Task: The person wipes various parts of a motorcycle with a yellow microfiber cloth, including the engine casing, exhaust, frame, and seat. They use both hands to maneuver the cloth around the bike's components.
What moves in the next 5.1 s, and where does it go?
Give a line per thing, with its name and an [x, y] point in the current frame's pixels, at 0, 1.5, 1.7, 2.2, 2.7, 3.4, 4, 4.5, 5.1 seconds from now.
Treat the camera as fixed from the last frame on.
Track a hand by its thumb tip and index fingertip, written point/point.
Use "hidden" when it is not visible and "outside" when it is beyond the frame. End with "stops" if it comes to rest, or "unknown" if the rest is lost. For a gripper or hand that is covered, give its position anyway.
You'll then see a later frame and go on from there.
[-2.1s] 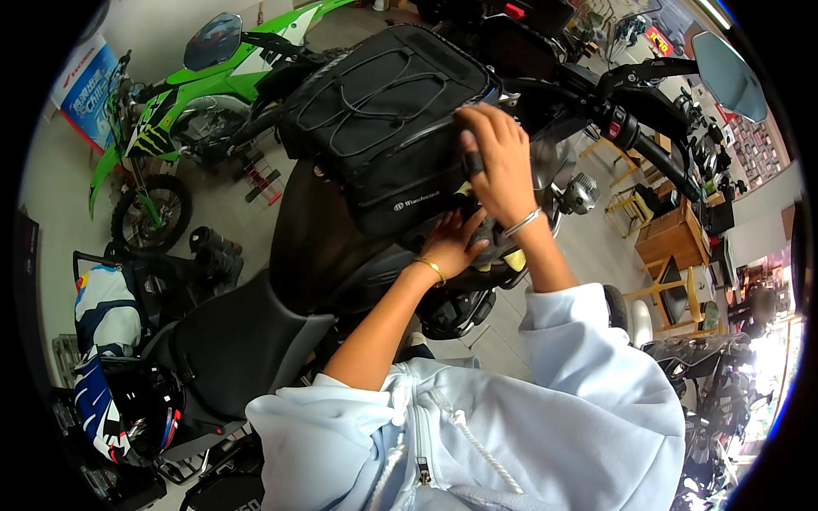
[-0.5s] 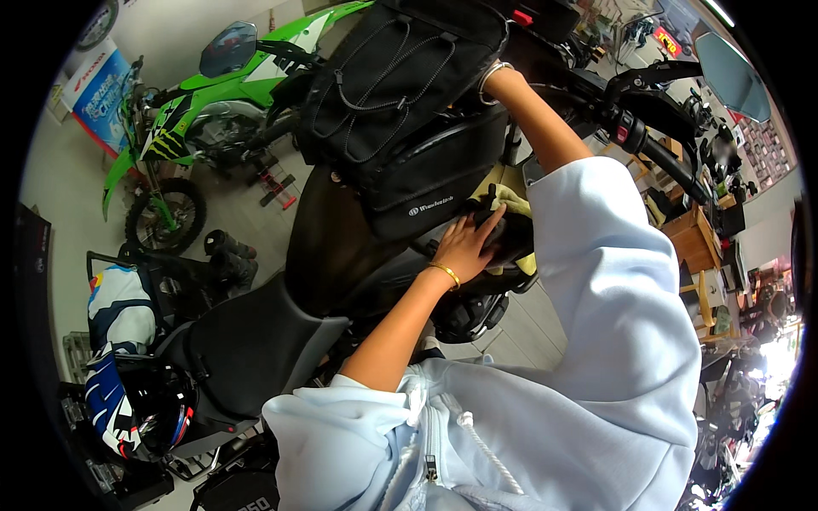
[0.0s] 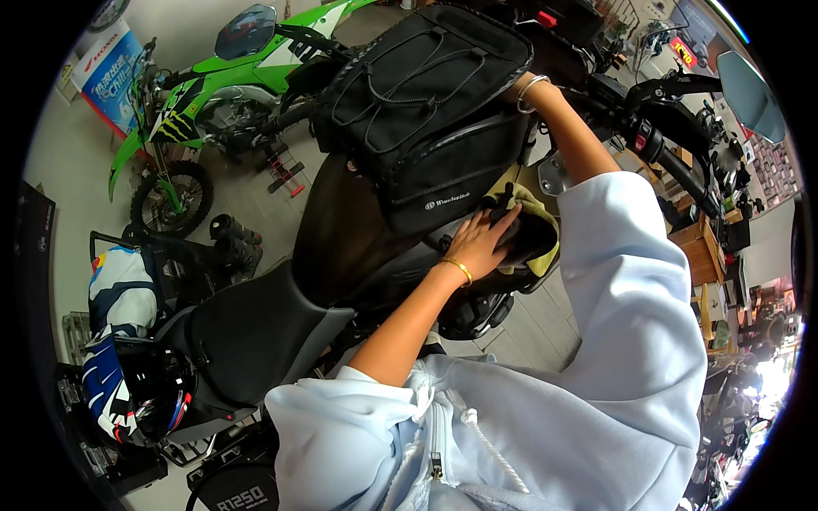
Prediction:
yellow and gray microfiber cloth: [525, 230] [507, 243] [476, 248] [409, 268] [386, 241] [333, 169] [323, 255] [403, 258] [466, 249]
left hand: [505, 249]/[516, 205] [473, 261]/[482, 238] [435, 277]/[443, 254] [381, 298]/[381, 278] [361, 272]/[351, 244] [325, 208]/[308, 182] [325, 288]/[299, 271] [390, 300]/[368, 272] [441, 282]/[435, 246]
right hand: [477, 85]/[469, 73] [473, 261]/[486, 234] [435, 279]/[444, 252] [382, 314]/[377, 281] [351, 280]/[338, 240] [297, 206]/[294, 179] [299, 293]/[282, 271] [388, 295]/[367, 265] [447, 266]/[452, 228]

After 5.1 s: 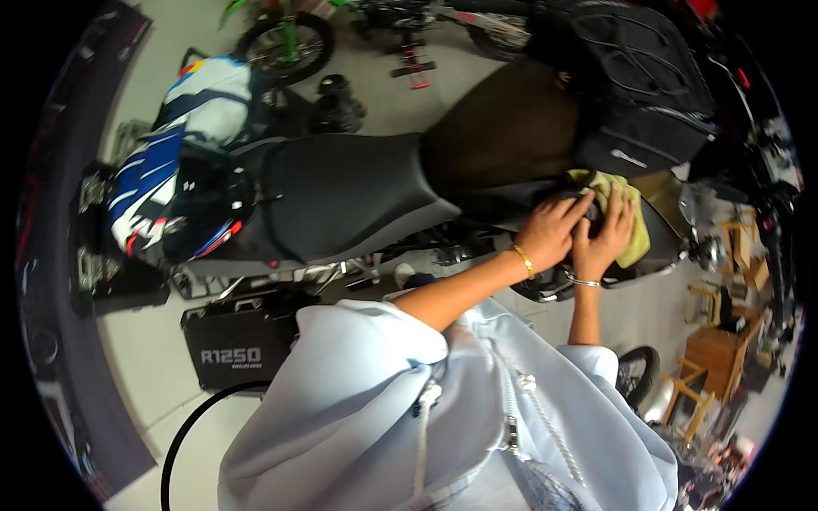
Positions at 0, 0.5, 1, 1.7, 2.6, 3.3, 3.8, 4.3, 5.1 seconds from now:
yellow and gray microfiber cloth: [613, 212] [554, 205] [462, 202] [389, 203] [368, 191] [326, 208] [338, 194] [265, 184] [355, 196]
left hand: [574, 228]/[589, 192] [512, 229]/[513, 201] [447, 239]/[425, 206] [387, 226]/[343, 196] [345, 214]/[289, 174] [282, 246]/[217, 234] [283, 253]/[236, 242] [252, 281]/[204, 294] [329, 292]/[327, 292]
right hand: [588, 217]/[613, 185] [520, 220]/[521, 189] [454, 229]/[433, 196] [421, 208]/[418, 187] [443, 191]/[440, 179] [461, 182]/[470, 180] [410, 126]/[420, 117] [376, 71]/[382, 60] [436, 180]/[432, 169]

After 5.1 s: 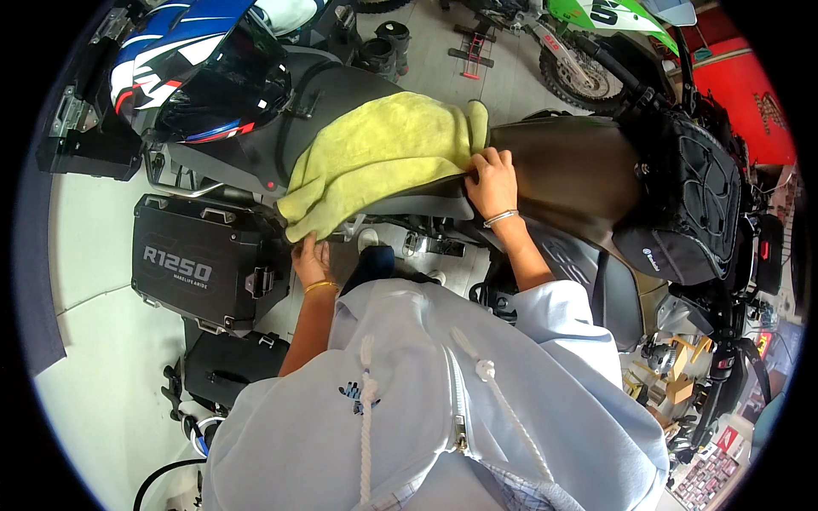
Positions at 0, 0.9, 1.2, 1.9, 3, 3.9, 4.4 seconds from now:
yellow and gray microfiber cloth: [383, 153] [381, 148] [381, 129] [376, 109] [393, 108] [385, 140] [360, 153]
left hand: [308, 235]/[305, 234] [378, 182]/[373, 152] [380, 139]/[373, 112] [405, 97]/[399, 87] [430, 103]/[419, 109] [390, 161]/[395, 135] [349, 191]/[337, 159]
right hand: [471, 178]/[473, 167] [393, 142]/[424, 112] [396, 119]/[424, 100] [415, 98]/[425, 113] [442, 114]/[452, 126] [411, 151]/[427, 125] [371, 192]/[366, 159]

